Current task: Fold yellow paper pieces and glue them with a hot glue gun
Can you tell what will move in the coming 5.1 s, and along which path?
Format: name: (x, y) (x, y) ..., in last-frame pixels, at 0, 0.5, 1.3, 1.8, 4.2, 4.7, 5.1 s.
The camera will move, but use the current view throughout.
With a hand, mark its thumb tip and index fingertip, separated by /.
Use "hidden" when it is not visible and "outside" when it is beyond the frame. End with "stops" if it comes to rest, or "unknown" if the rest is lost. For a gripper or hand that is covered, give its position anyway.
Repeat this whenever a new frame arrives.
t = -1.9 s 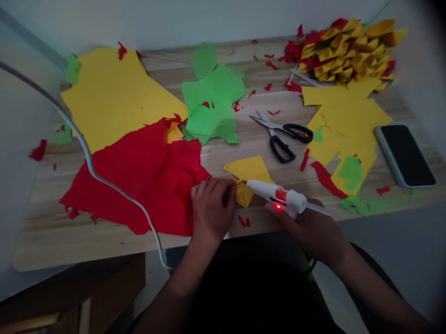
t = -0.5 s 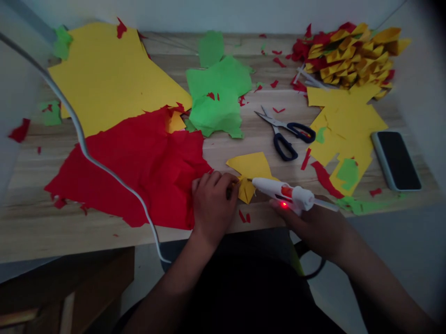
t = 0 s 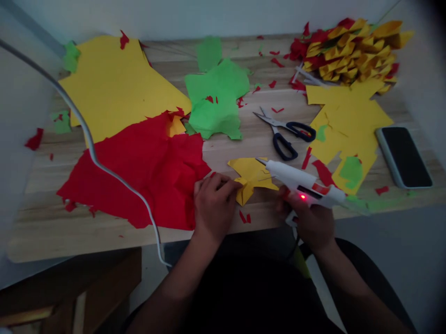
white hot glue gun: (305, 186) (304, 186) (299, 196) (301, 195) hidden (313, 196) (305, 199)
folded yellow paper fish shape: (251, 177) (254, 178) (255, 177) (253, 176) (253, 171) (260, 183) (264, 186)
left hand: (235, 185)/(241, 187) (240, 190)/(244, 185) (237, 190)/(246, 186) (236, 198)/(244, 188) (246, 196)/(259, 187) (247, 197)/(252, 199) (244, 198)/(254, 201)
right hand: (287, 189)/(281, 195) (286, 190)/(279, 193) (282, 199)/(272, 202) (281, 200)/(273, 201) unknown

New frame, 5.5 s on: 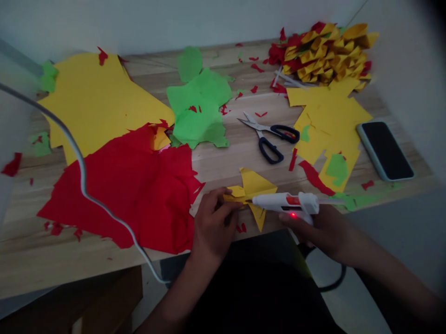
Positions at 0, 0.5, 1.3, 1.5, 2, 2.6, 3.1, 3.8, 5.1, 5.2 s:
white hot glue gun: (289, 204) (288, 203) (288, 202) (287, 203) (290, 204) (292, 202) (296, 204) (295, 208) (311, 195) (316, 190)
folded yellow paper fish shape: (251, 193) (252, 193) (251, 193) (251, 192) (252, 193) (256, 195) (257, 197) (258, 200) stops
right hand: (279, 214)/(294, 230) (277, 211)/(285, 222) (275, 212)/(286, 227) (275, 212)/(287, 228) (278, 214)/(283, 224) (281, 212)/(283, 217) (284, 217)/(305, 234) (284, 220)/(296, 233) (295, 204)/(293, 214) (302, 194)/(293, 206)

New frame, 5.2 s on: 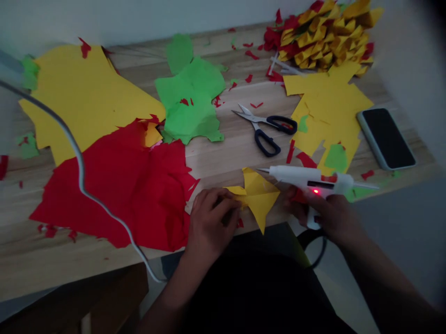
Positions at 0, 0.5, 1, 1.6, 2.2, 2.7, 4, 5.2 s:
white hot glue gun: (314, 183) (311, 171) (310, 171) (316, 187) (296, 185) (306, 186) (267, 193) (315, 185)
folded yellow paper fish shape: (255, 196) (255, 194) (253, 187) (242, 177) (240, 177) (241, 178) (244, 177) (245, 179)
left hand: (234, 205)/(238, 205) (235, 200)/(239, 196) (235, 196)/(235, 195) (232, 199)/(234, 198) (233, 206)/(244, 198) (231, 207)/(245, 194) (237, 214)/(243, 202) (232, 210)/(237, 199)
right hand: (299, 187)/(290, 199) (295, 175)/(285, 184) (294, 177)/(284, 185) (299, 192)/(277, 194) (276, 193)/(262, 195) (287, 190)/(275, 192) (253, 203)/(248, 204) (298, 192)/(283, 193)

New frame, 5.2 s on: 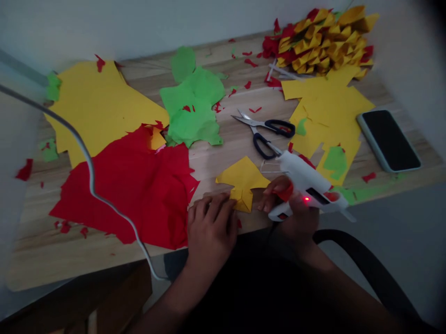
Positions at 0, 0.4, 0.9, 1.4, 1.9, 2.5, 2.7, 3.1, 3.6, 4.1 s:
white hot glue gun: (307, 186) (315, 183) (309, 187) (295, 192) (291, 181) (291, 184) (292, 185) (292, 185) (287, 182) (286, 184)
folded yellow paper fish shape: (243, 181) (239, 182) (225, 194) (228, 203) (213, 208) stops
left hand: (231, 211)/(235, 201) (229, 207)/(239, 198) (226, 203)/(224, 198) (236, 197)/(235, 195) (178, 176)/(188, 194) (177, 172)/(185, 171) (185, 177)/(186, 173) (172, 172)/(177, 180) (136, 176)/(154, 191) (157, 188)/(154, 192)
right hand: (291, 193)/(278, 194) (301, 190)/(281, 190) (291, 190)/(277, 194) (277, 200)/(273, 207) (273, 188)/(267, 194) (273, 191)/(268, 197) (274, 191)/(268, 196) (272, 191)/(268, 196) stops

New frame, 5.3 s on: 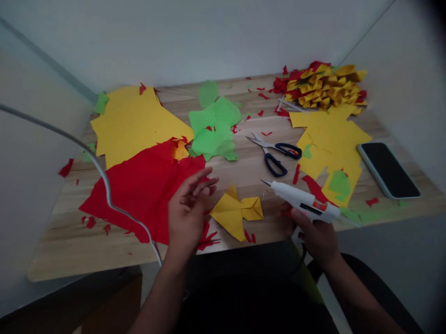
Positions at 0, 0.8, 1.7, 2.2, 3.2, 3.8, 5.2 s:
white hot glue gun: (305, 202) (307, 209) (302, 203) (303, 192) (305, 220) (303, 213) (291, 209)
folded yellow paper fish shape: (233, 212) (233, 212) (240, 203) (249, 205) (240, 202) stops
left hand: (215, 187)/(210, 173) (227, 200)/(231, 182) (248, 221)/(254, 218) (204, 195)/(237, 181) (259, 229)/(264, 209) (259, 228)/(260, 206) (253, 226)/(255, 220)
right hand: (287, 207)/(281, 213) (289, 213)/(284, 220) (281, 206)/(273, 210) (305, 192)/(285, 195) (292, 225)/(293, 233) (290, 218)/(292, 232) (280, 215)/(285, 230)

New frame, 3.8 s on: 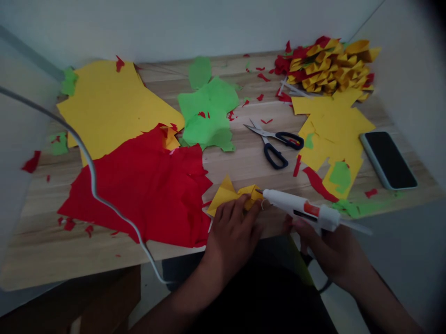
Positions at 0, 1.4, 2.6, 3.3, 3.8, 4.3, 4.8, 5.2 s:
white hot glue gun: (305, 210) (291, 205) (285, 194) (280, 199) (321, 196) (326, 190) (329, 204) (300, 207)
folded yellow paper fish shape: (235, 197) (234, 195) (234, 192) (233, 193) (233, 192) (247, 194) (244, 196) (243, 197)
left hand: (256, 224)/(258, 202) (251, 222)/(253, 216) (252, 222)/(253, 220) (252, 223)/(255, 211) (258, 221)/(257, 194) (242, 198)/(249, 188) (247, 200)/(243, 190) (246, 204)/(246, 197)
right hand: (292, 216)/(291, 228) (280, 212)/(284, 226) (275, 200)/(278, 216) (269, 208)/(275, 223) (306, 199)/(295, 199) (312, 192)/(299, 193) (318, 211)/(299, 216) (291, 214)/(286, 219)

